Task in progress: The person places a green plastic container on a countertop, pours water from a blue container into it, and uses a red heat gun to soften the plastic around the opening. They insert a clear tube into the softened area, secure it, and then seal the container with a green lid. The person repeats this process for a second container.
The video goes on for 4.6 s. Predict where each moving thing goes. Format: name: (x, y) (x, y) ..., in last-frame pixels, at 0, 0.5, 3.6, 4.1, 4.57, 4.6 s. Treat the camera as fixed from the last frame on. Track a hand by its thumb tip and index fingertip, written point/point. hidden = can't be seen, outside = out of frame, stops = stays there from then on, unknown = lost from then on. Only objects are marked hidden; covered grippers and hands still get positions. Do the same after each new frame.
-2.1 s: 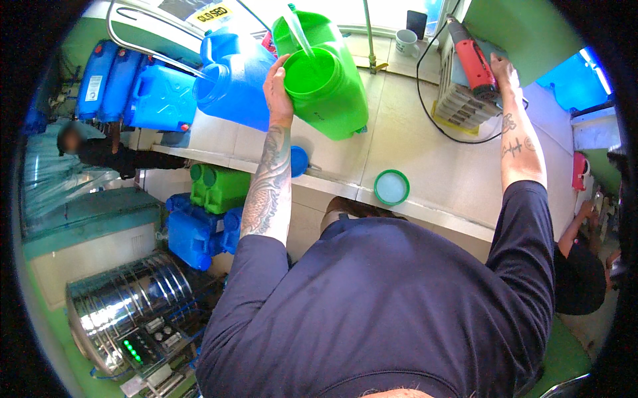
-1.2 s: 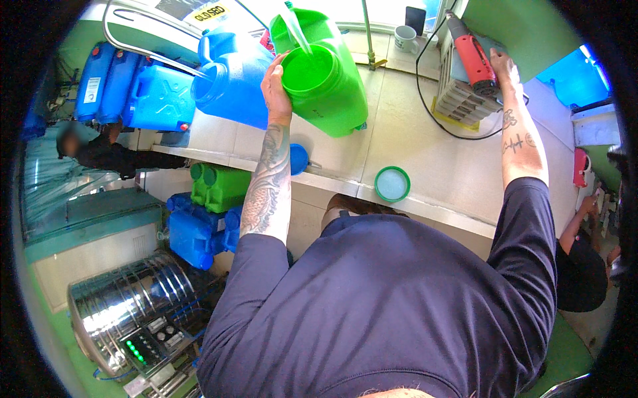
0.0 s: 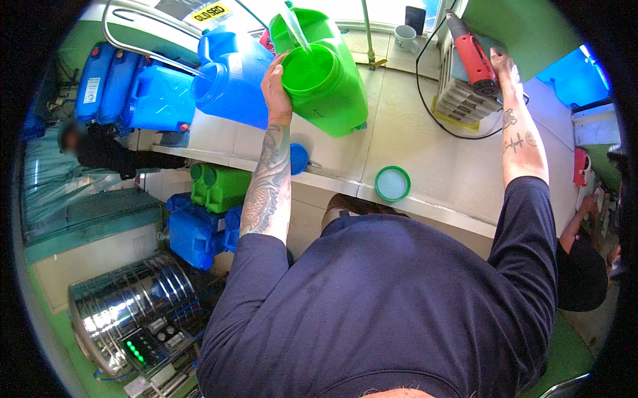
green plastic water jug: (318, 76) (319, 75) (323, 77) (311, 78) (304, 74) (304, 74)
left hand: (277, 67)/(289, 55) (276, 67)/(289, 56) (286, 62)/(297, 51) (293, 64)/(302, 48) (301, 64)/(307, 49) (301, 64)/(308, 49)

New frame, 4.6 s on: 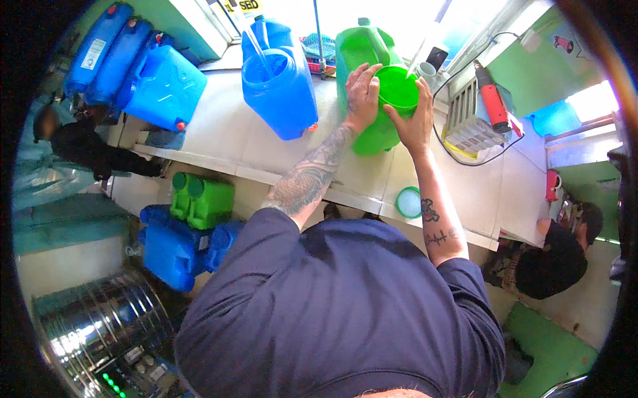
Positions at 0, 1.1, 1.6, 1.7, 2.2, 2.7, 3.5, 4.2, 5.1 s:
left hand: (374, 81)/(379, 68) (409, 314)/(445, 329) (388, 79)/(377, 55) (385, 86)/(374, 63) (385, 91)/(378, 69) (381, 90)/(375, 69) (373, 88)/(367, 70) stops
right hand: (385, 105)/(419, 81) (383, 108)/(418, 84) (383, 108)/(418, 84) (384, 107)/(418, 84) (384, 108)/(422, 84) (389, 113)/(419, 85) (389, 119)/(412, 88) stops

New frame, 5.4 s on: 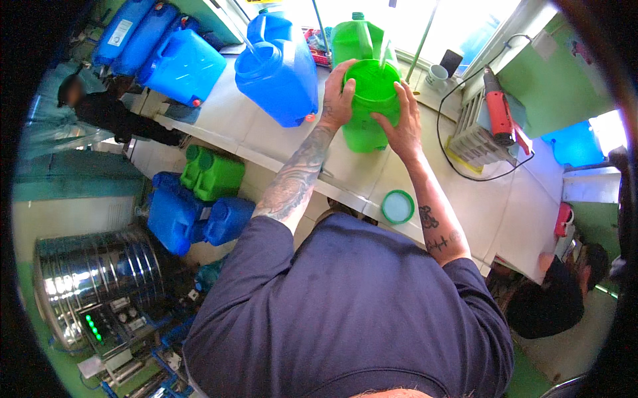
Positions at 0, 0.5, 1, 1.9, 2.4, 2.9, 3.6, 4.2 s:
left hand: (351, 80)/(354, 64) (345, 80)/(351, 66) (346, 82)/(351, 66) (349, 82)/(354, 67) (348, 82)/(354, 68) (343, 84)/(350, 69) (349, 67)/(353, 68) (324, 67)/(332, 65)
right hand: (375, 113)/(398, 84) (401, 93)/(408, 81) (404, 110)/(412, 97) (404, 113)/(414, 100) (406, 106)/(415, 98) (409, 149)/(419, 141) (385, 312)/(394, 315) (417, 193)/(428, 184)

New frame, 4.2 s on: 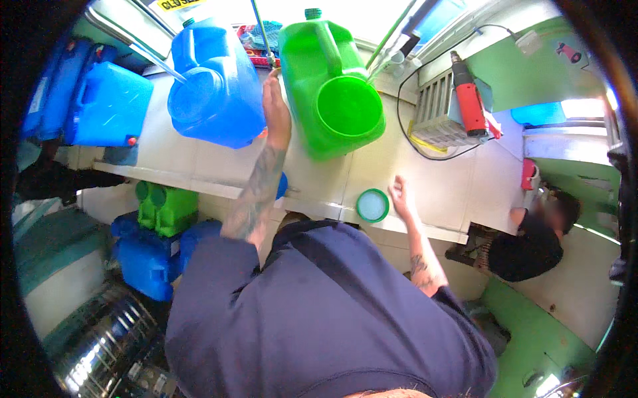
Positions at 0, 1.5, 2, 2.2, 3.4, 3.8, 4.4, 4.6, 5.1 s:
green plastic water jug: (331, 92) (331, 90) (329, 91) (329, 91) (329, 91) (329, 100) (340, 111) stops
round green lid: (372, 206) (372, 206) (372, 206) (372, 206) (422, 110) (347, 112) (352, 139) (351, 138) (409, 136)
left hand: (273, 80)/(279, 72) (316, 115)/(311, 89) (275, 70)/(277, 65) (279, 68)/(282, 64) (272, 60)/(285, 51) (294, 42)/(315, 43) (274, 61)/(310, 54) (252, 72)/(279, 60) (293, 101)/(299, 86)
right hand: (387, 186)/(396, 175) (367, 111)/(372, 90) (396, 226)/(403, 214) (409, 246)/(416, 239) (399, 123)/(406, 103) (319, 124)/(316, 67) (329, 160)/(302, 101) (334, 150)/(309, 96) (365, 119)/(364, 48)

